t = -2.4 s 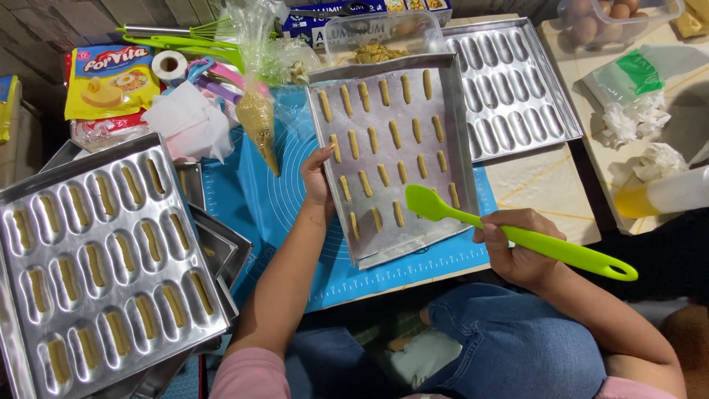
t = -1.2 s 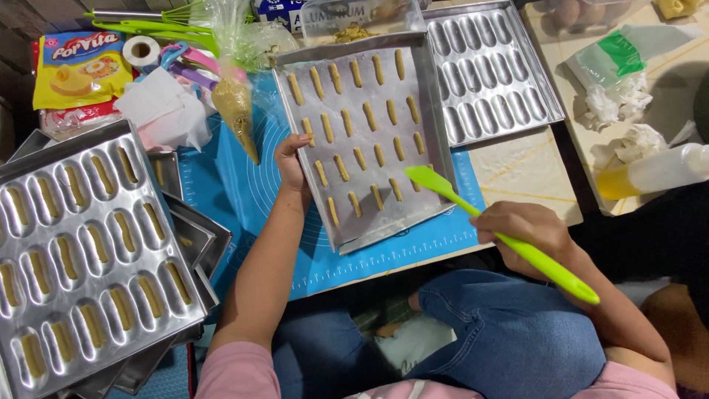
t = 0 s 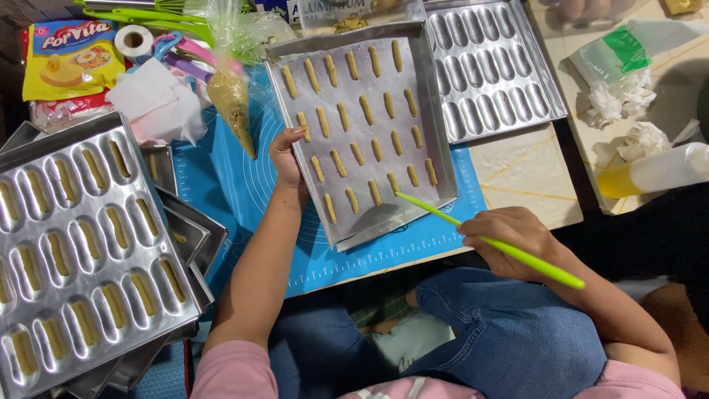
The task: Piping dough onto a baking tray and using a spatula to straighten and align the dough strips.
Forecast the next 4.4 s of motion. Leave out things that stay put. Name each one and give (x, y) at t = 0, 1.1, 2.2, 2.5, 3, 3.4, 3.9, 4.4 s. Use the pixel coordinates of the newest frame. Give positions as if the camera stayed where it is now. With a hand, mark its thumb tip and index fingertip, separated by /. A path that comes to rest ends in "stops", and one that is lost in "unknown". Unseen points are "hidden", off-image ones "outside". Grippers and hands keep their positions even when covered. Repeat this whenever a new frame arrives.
green silicone spatula: (485, 238) (494, 194) (502, 188) (506, 187) (504, 190) (508, 191) (511, 190) (506, 187)
right hand: (462, 236)/(450, 234) (480, 186)/(470, 188) (488, 178)/(480, 181) stops

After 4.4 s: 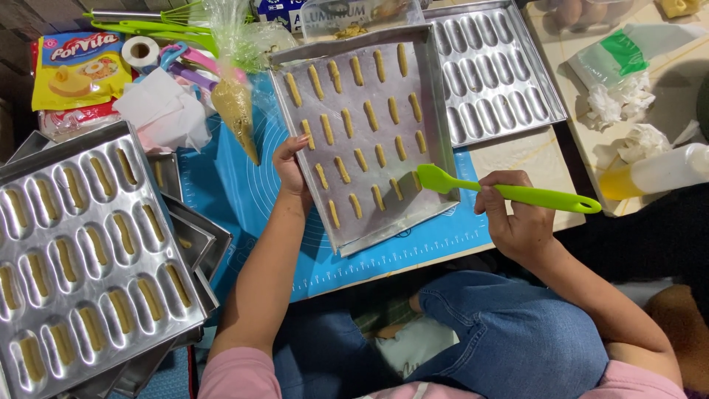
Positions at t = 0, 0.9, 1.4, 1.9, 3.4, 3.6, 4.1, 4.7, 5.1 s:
green silicone spatula: (504, 192) (495, 211) (512, 208) (504, 187) (504, 196) (512, 200) (504, 192) (522, 189) (502, 186)
paper-lined baking tray with dough strips: (363, 136) (351, 131) (353, 131) (353, 130) (344, 127) (344, 128) (347, 130) stops
left hand: (302, 145)/(312, 125) (289, 145)/(296, 125) (290, 144)/(300, 117) (289, 143)/(299, 119) (284, 141)/(292, 112) (281, 143)/(289, 115) (284, 146)/(292, 119) (285, 142)/(294, 117) (287, 140)/(296, 108)
right hand: (489, 184)/(481, 186) (472, 203)/(481, 206) (487, 196)/(498, 204) (483, 177)/(489, 183) (485, 184)/(489, 194) (496, 187)/(496, 192) (486, 188)/(487, 185) (506, 179)/(502, 180) (487, 181)/(487, 178)

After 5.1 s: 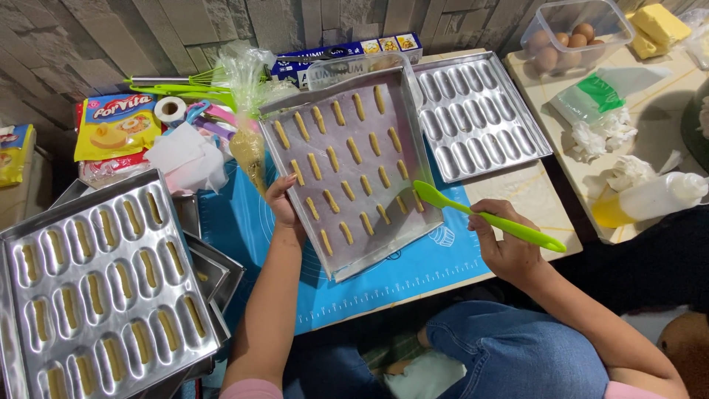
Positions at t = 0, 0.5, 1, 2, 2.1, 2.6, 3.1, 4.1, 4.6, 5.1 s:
green silicone spatula: (486, 217) (497, 219) (493, 261) (456, 268) (458, 267) (491, 221) (425, 215) (475, 208) (481, 199) (512, 192)
paper-lined baking tray with dough strips: (350, 170) (350, 171) (347, 168) (347, 168) (347, 167) (350, 168) (360, 173) (362, 177) stops
left hand: (292, 182)/(301, 153) (294, 182)/(301, 161) (289, 175)/(298, 160) (291, 173)/(298, 159) (291, 173)/(298, 158) (296, 175)/(297, 181) (300, 173)/(311, 160) (300, 172)/(309, 166) (298, 173)/(315, 157) (296, 170)/(308, 164)
right hand: (473, 213)/(472, 210) (481, 211)/(478, 214) (474, 256)/(475, 263) (445, 273)/(440, 273) (446, 272)/(441, 271) (490, 218)/(486, 217) (448, 212)/(432, 213) (494, 223)/(476, 227) (480, 207)/(471, 208) (511, 200)/(503, 199)

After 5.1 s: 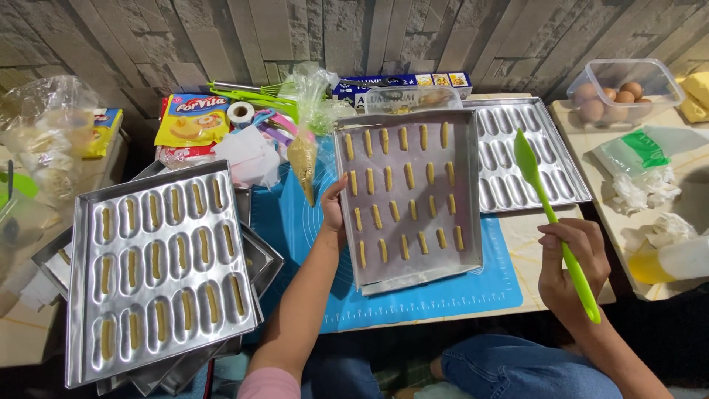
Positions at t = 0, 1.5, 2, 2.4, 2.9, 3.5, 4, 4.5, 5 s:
green silicone spatula: (554, 224) (433, 258) (443, 259) (447, 256) (460, 255) (473, 178) (462, 176) (456, 178) (447, 181)
paper-lined baking tray with dough strips: (409, 197) (421, 215) stops
left hand: (348, 178)/(358, 175) (358, 186)/(373, 188) (356, 187)/(367, 192) (355, 186)/(366, 192) (356, 186)/(369, 187) (358, 177)/(377, 172) (334, 192)/(351, 188) (325, 201)/(342, 196) (358, 178)/(376, 173)
right hand: (552, 232)/(544, 230) (427, 279)/(423, 262) (440, 276)/(425, 262) (445, 272)/(428, 260) (462, 264)/(445, 256) (467, 172)/(453, 173) (456, 179)/(441, 173) (448, 183)/(434, 177) (442, 187)/(426, 177)

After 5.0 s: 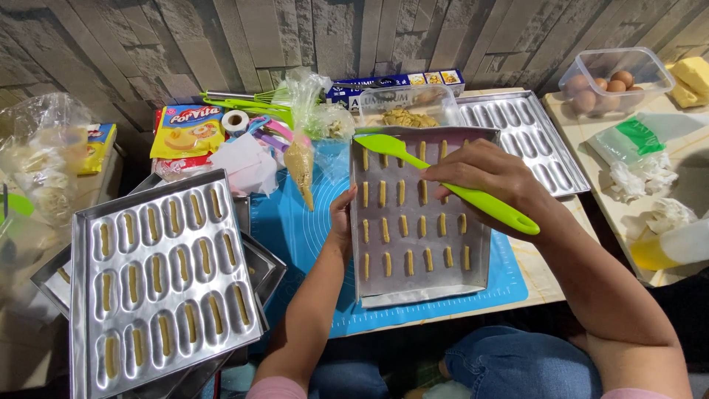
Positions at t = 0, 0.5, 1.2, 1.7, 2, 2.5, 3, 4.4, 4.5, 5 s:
green silicone spatula: (443, 181) (658, 200) (514, 233) (529, 227) (525, 231) (605, 235) (600, 248) (592, 200) (587, 199) (601, 165)
paper-lined baking tray with dough strips: (421, 213) (418, 215) (427, 212) (456, 189) (438, 211) (410, 190) (406, 191) (528, 141) (524, 142) (529, 150)
left hand: (354, 182)/(373, 176) (354, 187)/(372, 180) (345, 181)/(357, 186) (376, 217)/(373, 205) (364, 244)/(364, 229) (348, 247)/(353, 230) (344, 246)/(350, 235) (401, 259)/(403, 245) (401, 258)/(402, 246) (354, 306)/(355, 308)
right hand: (439, 187)/(422, 178) (707, 201)/(660, 196) (490, 209)/(492, 220) (517, 200)/(515, 215) (507, 206)/(503, 212) (604, 223)/(586, 227) (599, 238)/(585, 237) (576, 163)/(573, 165) (569, 163)/(570, 168) (589, 177)/(582, 171)

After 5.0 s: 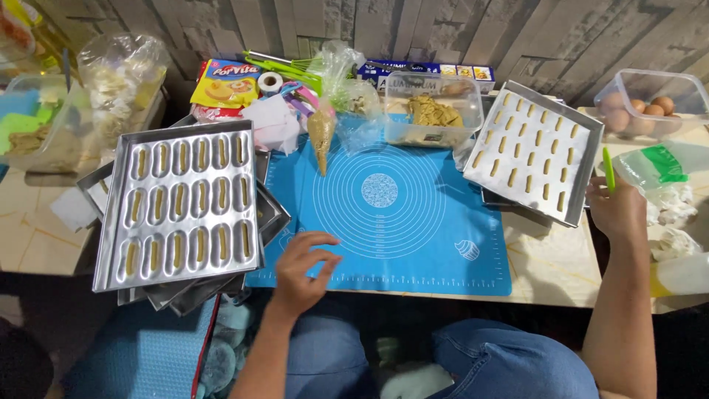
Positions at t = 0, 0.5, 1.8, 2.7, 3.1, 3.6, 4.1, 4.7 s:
green silicone spatula: (610, 183) (575, 265) (504, 232) (547, 204) (572, 221) (531, 196) (501, 180) (526, 182)
molded metal tray with dough strips: (183, 201) (183, 200) (352, 159) (419, 136) (403, 142) (417, 154) (425, 161) (423, 158)
left hand: (338, 257)/(340, 259) (92, 257)/(87, 278) (254, 228)/(272, 231) (333, 148)/(353, 147) (341, 161)/(354, 158) (352, 175)/(367, 164) stops
right hand: (596, 193)/(591, 187) (523, 228)/(527, 202) (466, 187)/(468, 220) (549, 168)/(529, 157) (564, 203)/(550, 216) (543, 209)/(521, 199) (510, 187)/(488, 183) (542, 190)/(516, 183)

